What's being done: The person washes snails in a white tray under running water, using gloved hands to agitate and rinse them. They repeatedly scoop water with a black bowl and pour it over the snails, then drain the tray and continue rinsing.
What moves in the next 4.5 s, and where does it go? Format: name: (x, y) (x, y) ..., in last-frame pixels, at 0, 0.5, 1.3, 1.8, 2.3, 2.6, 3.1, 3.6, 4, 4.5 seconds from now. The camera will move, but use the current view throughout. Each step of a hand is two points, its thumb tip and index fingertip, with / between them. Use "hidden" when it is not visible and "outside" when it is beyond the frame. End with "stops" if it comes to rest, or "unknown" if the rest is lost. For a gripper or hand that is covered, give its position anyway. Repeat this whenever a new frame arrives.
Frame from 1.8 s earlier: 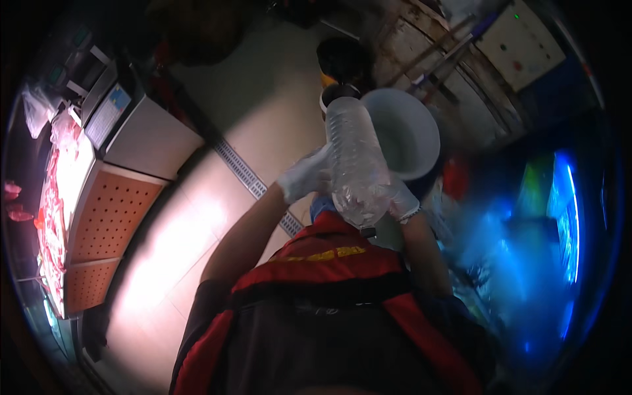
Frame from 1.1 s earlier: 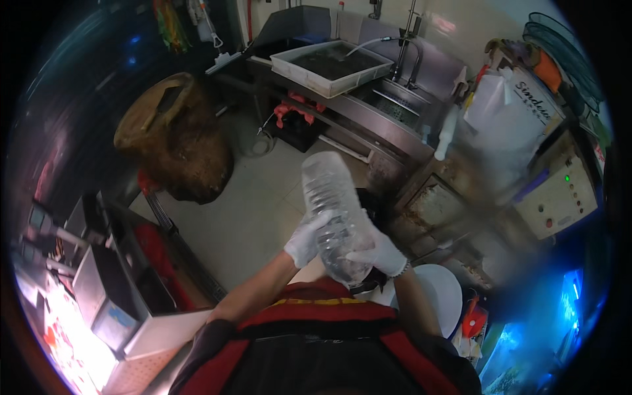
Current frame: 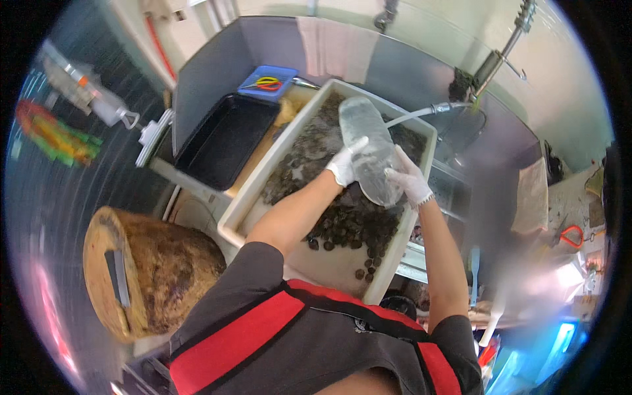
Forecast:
clear plastic bottle: (370, 150) (366, 126) (442, 145) (504, 182) (497, 172) (499, 175) (498, 175) (495, 175) (504, 178) (500, 169)
left hand: (365, 139)/(371, 140) (349, 119)/(366, 121) (387, 129)/(415, 129) (353, 125)/(357, 127) (339, 131)/(342, 134) (298, 138)/(301, 138) (251, 176)/(251, 173) (228, 206)/(225, 197) (242, 221)/(227, 205) (244, 225)/(239, 214)
right hand: (385, 172)/(395, 148) (382, 143)/(395, 143) (493, 145)/(488, 145) (523, 156)/(529, 154) (519, 139)/(529, 149) (521, 150)/(530, 145) (520, 145)/(537, 149) (518, 148)/(528, 149) (529, 144)/(535, 152) (526, 140)/(533, 144)

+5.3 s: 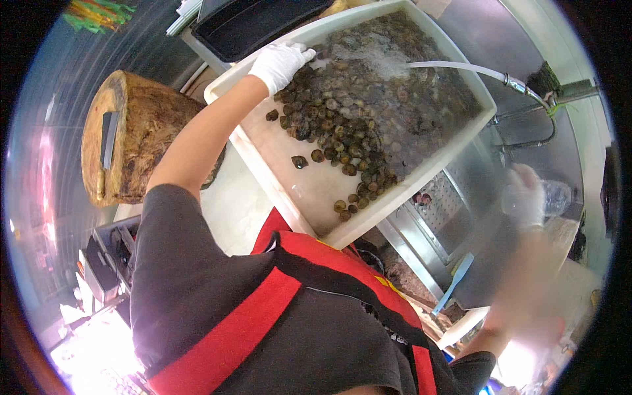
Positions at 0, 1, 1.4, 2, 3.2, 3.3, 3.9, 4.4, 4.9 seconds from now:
small brown snail: hidden (288, 93) (305, 112) hidden hidden hidden hidden hidden hidden
small brown snail: hidden hidden hidden hidden hidden hidden hidden (341, 115) (356, 147)
left hand: (294, 62)/(308, 53) (286, 105)/(298, 90) (296, 120)/(319, 101) (307, 178)/(318, 171) (296, 157)/(316, 148) (281, 132)/(297, 121) (253, 74)/(262, 50) stops
right hand: (512, 174)/(517, 168) (335, 118)/(331, 117) (320, 113)/(310, 111) (384, 304)/(384, 298) (380, 306)/(383, 299) (375, 312)/(378, 309) (376, 167)/(385, 157) (338, 116)/(344, 111) (366, 147)/(365, 145)

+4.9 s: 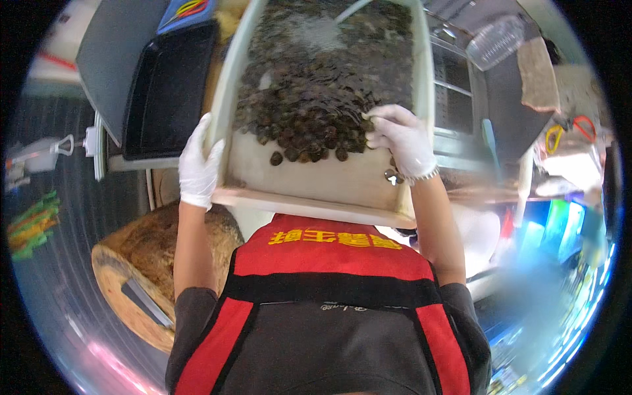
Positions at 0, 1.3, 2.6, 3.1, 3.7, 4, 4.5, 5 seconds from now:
small brown snail: (367, 124) (451, 199) hidden hidden hidden hidden hidden hidden
left hand: (219, 142)/(208, 116) (209, 136)/(201, 112) (221, 140)/(209, 115) (221, 140)/(210, 116) (225, 143)/(212, 121) (225, 145)/(212, 121) (239, 167)/(224, 141) (233, 167)/(203, 147)
right hand: (376, 118)/(372, 117) (454, 204)/(449, 191) (397, 168)/(400, 168) (385, 171)/(387, 169) (375, 146)/(383, 110) (370, 138)/(377, 98) (397, 47)/(405, 30) (360, 47)/(362, 18)

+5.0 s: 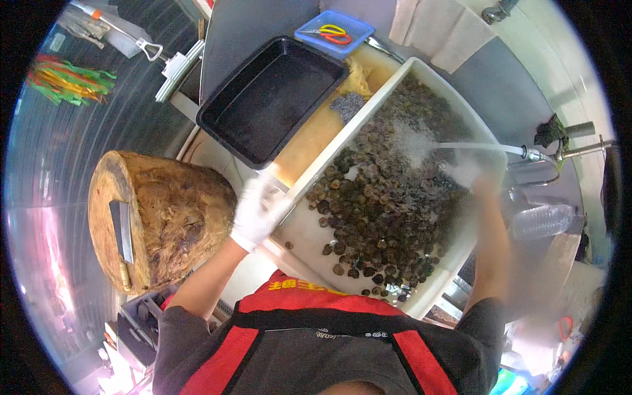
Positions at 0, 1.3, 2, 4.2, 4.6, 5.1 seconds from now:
black rectangular tray: (272, 101) (477, 171) (485, 140) (287, 93) stops
clump of pink and grey scraps: (450, 248) (450, 248) (450, 248) (450, 248) (429, 234) (435, 225)
left hand: (284, 202)/(272, 169) (440, 141)/(440, 123) (474, 113)/(478, 102) (236, 188)/(224, 178) stops
right hand: (440, 168)/(458, 143) (482, 219)/(496, 202) (510, 228)/(515, 221) (435, 258)/(444, 228) (412, 243)/(412, 230) (425, 224)/(424, 220)

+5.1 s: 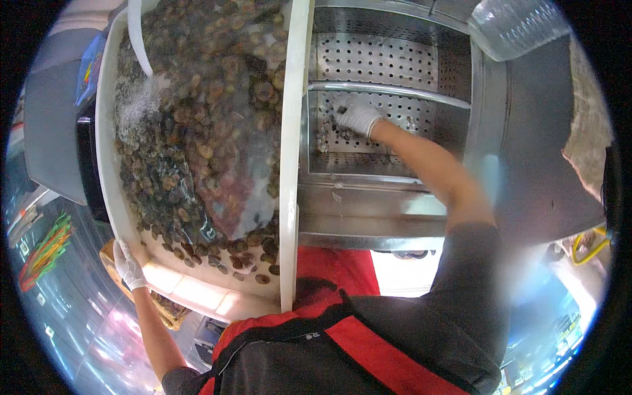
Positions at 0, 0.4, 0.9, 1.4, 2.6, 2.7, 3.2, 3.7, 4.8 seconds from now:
black waste bucket: (389, 239) (389, 239) (389, 239) (389, 239) (388, 219) (392, 228) (385, 247) stops
clump of pink and grey scraps: (343, 112) (418, 213) (395, 235) (390, 245) hidden hidden hidden hidden hidden
left hand: (121, 241)/(119, 237) (120, 230)/(122, 223) (112, 219)/(112, 208) (113, 220)/(112, 208) (100, 215)/(101, 203) (111, 220)/(112, 210) (119, 215)/(116, 207) (115, 227)/(112, 221) (114, 231)/(109, 226)
right hand: (337, 114)/(335, 110) (417, 179)/(413, 173) (395, 231)/(399, 227) (425, 253)/(424, 247) (361, 229)/(363, 227) (360, 239)/(364, 234) (420, 120)/(419, 114) (376, 140)/(360, 100) (352, 145)/(331, 111)

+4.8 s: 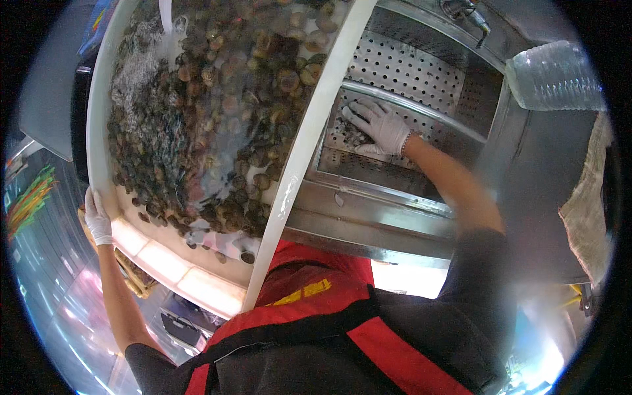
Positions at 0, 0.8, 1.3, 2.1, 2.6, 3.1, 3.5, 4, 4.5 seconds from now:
clump of grey shell scraps: (357, 133) (354, 98) (406, 227) hidden hidden hidden hidden hidden hidden
small clump of grey scraps: hidden hidden (363, 103) (363, 103) (363, 103) (345, 107) (341, 108) (338, 114) (350, 140)
left hand: (96, 194)/(92, 187) (94, 189)/(89, 184) (96, 176)/(93, 168) (99, 171)/(96, 163) (97, 188)/(94, 181) (97, 188)/(93, 182) (97, 186)/(93, 181) (98, 186)/(94, 181) (98, 181)/(94, 175)
right hand: (358, 148)/(346, 110) (347, 83)/(348, 84) (415, 191)/(407, 199) (421, 269)/(420, 261) (366, 106)/(370, 84) (349, 118)/(347, 79) (349, 109)/(341, 94) (339, 114)/(338, 108) (348, 123)/(345, 117)

